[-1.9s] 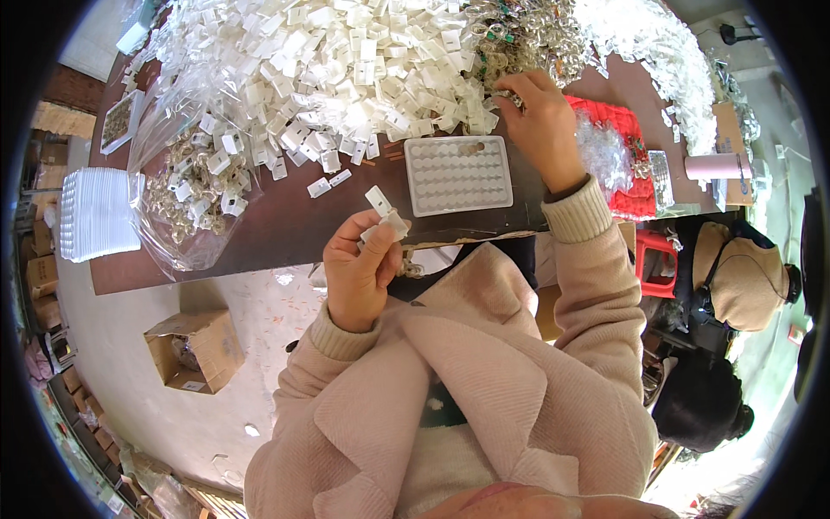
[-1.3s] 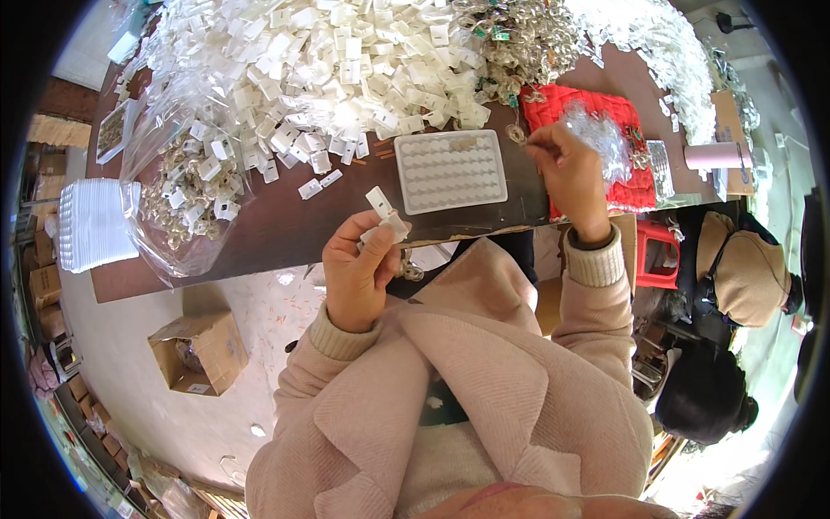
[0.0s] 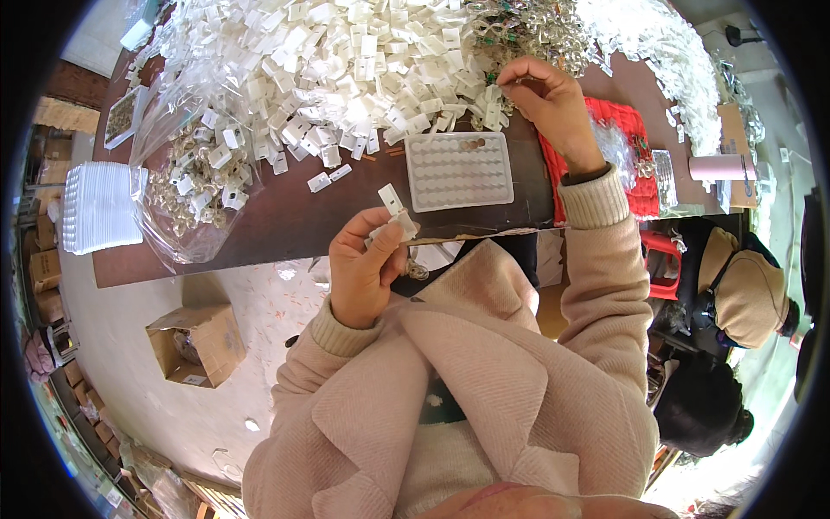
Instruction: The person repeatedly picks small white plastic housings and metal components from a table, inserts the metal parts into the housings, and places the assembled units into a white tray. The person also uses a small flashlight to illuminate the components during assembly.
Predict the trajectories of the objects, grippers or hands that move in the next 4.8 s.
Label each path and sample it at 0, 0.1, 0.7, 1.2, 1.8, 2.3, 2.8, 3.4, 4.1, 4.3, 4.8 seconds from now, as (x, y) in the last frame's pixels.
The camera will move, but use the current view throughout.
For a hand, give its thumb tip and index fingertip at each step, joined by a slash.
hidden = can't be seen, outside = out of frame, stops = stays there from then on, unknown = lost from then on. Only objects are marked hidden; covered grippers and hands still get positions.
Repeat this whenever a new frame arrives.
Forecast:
white hinged plastic housing with key clasp: (398, 211) (400, 212) (394, 211) (416, 216) (431, 221) (450, 222) (430, 223) (417, 226) (415, 223) (409, 219) (404, 204)
white hinged plastic housing: hidden hidden (431, 138) (426, 178) stops
small green circuit board with metal contacts: hidden hidden hidden (547, 177) (535, 183) (521, 189) (463, 231) (433, 242) (430, 235) (422, 232) (411, 219)
left hand: (391, 225)/(397, 214) (396, 227)/(398, 216) (389, 225)/(395, 215) (411, 228)/(414, 218) (425, 237)/(428, 224) (445, 237)/(452, 220) (434, 244)/(429, 214) (426, 248)/(410, 220) (417, 248)/(398, 232) (403, 241)/(393, 226) (394, 222)/(394, 206)
right hand: (503, 90)/(493, 81) (505, 101)/(496, 96) (500, 95)/(506, 96) (544, 180)/(554, 176) (537, 163)/(539, 149) (529, 202)/(530, 181) (478, 235)/(483, 226) (452, 258)/(449, 240) (449, 247)/(464, 233) (437, 250)/(445, 229) (489, 166)/(484, 152)

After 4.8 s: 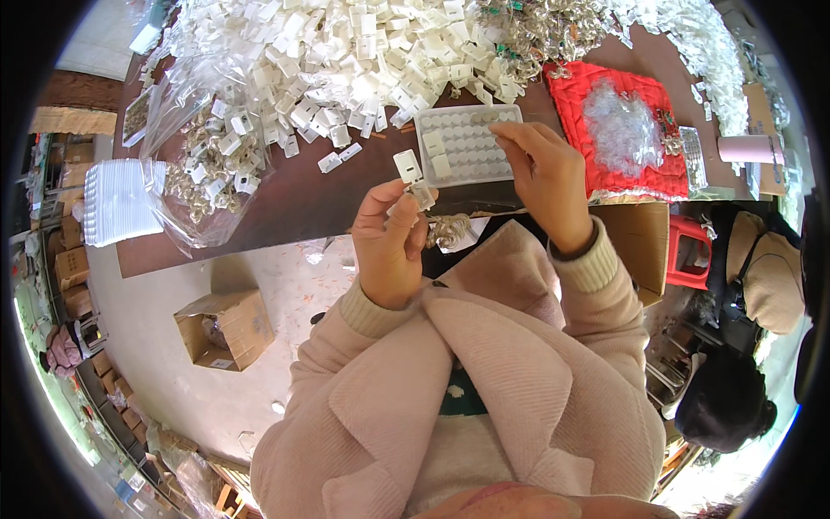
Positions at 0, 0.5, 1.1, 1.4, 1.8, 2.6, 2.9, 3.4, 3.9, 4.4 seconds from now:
white hinged plastic housing with key clasp: (415, 180) (417, 177) (423, 179) (423, 181) (426, 181) (425, 179) (422, 178) (419, 177) (406, 177) (427, 204)
right hand: (503, 140)/(497, 125) (492, 122)/(490, 116) (445, 197)/(438, 183) (443, 197)/(436, 186) (448, 197)/(441, 186) (441, 197)/(434, 183) (481, 134)/(473, 114) (440, 184)/(439, 173) (427, 221)/(418, 195) (433, 214)/(431, 194)

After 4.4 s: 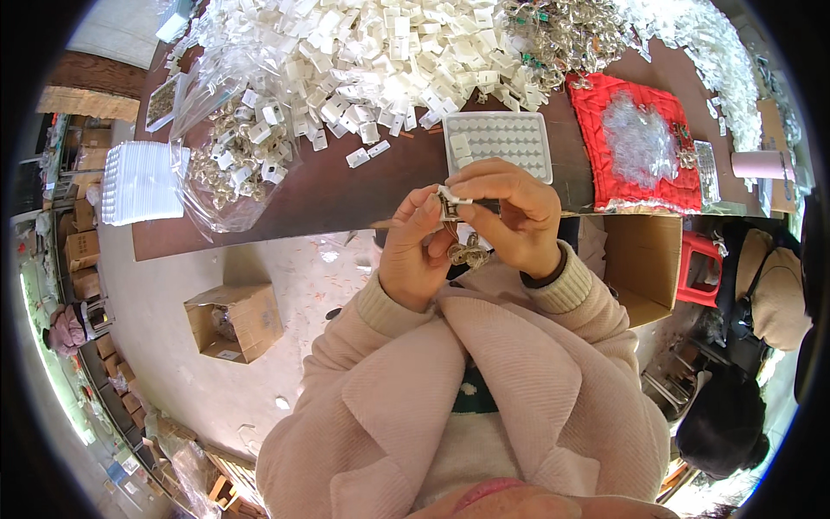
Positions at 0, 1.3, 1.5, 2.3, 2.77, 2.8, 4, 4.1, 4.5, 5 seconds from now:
white hinged plastic housing with key clasp: (453, 202) (491, 214) (490, 214) (500, 217) (484, 219) (483, 219) hidden hidden hidden hidden
white hinged plastic housing: (368, 153) (368, 153) (368, 153) (368, 153) (368, 153) (368, 153) (428, 179) (451, 197) (435, 186) (426, 184)
left hand: (427, 202)/(434, 187) (477, 210)/(479, 200) (475, 209)/(479, 200) (481, 219)/(483, 201) (469, 222)/(469, 206) (470, 223)/(469, 207) (409, 191)/(408, 181) (445, 207)/(437, 187) (441, 206)/(428, 187) (432, 201)/(418, 186)
right hand: (458, 212)/(458, 192) (613, 166)/(616, 154) (595, 159)/(601, 148) (523, 212)/(524, 204) (504, 217)/(506, 206) (503, 218)/(505, 206) (491, 204)/(491, 186) (501, 186)/(500, 171) (494, 95)/(481, 97) (521, 70)/(518, 54)

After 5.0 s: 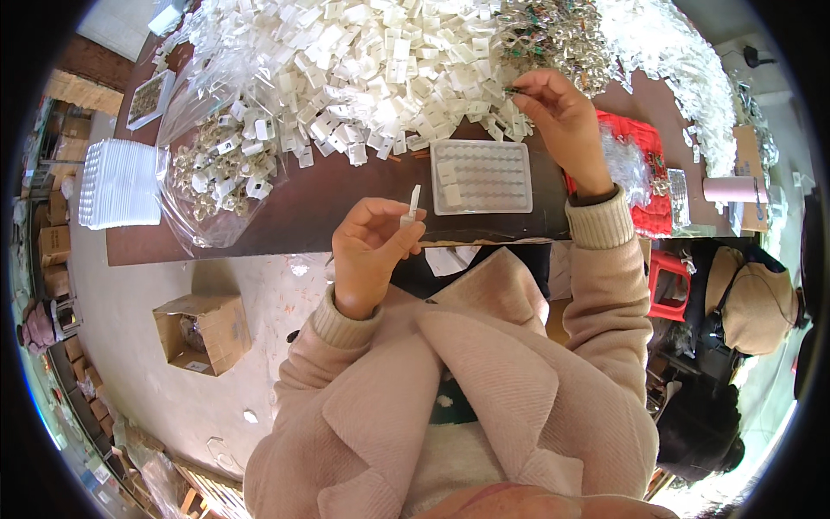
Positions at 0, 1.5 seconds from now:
white hinged plastic housing: (411, 209) (400, 237)
left hand: (417, 226)/(404, 210) (398, 248)/(389, 239)
right hand: (511, 101)/(511, 85) (599, 250)/(603, 241)

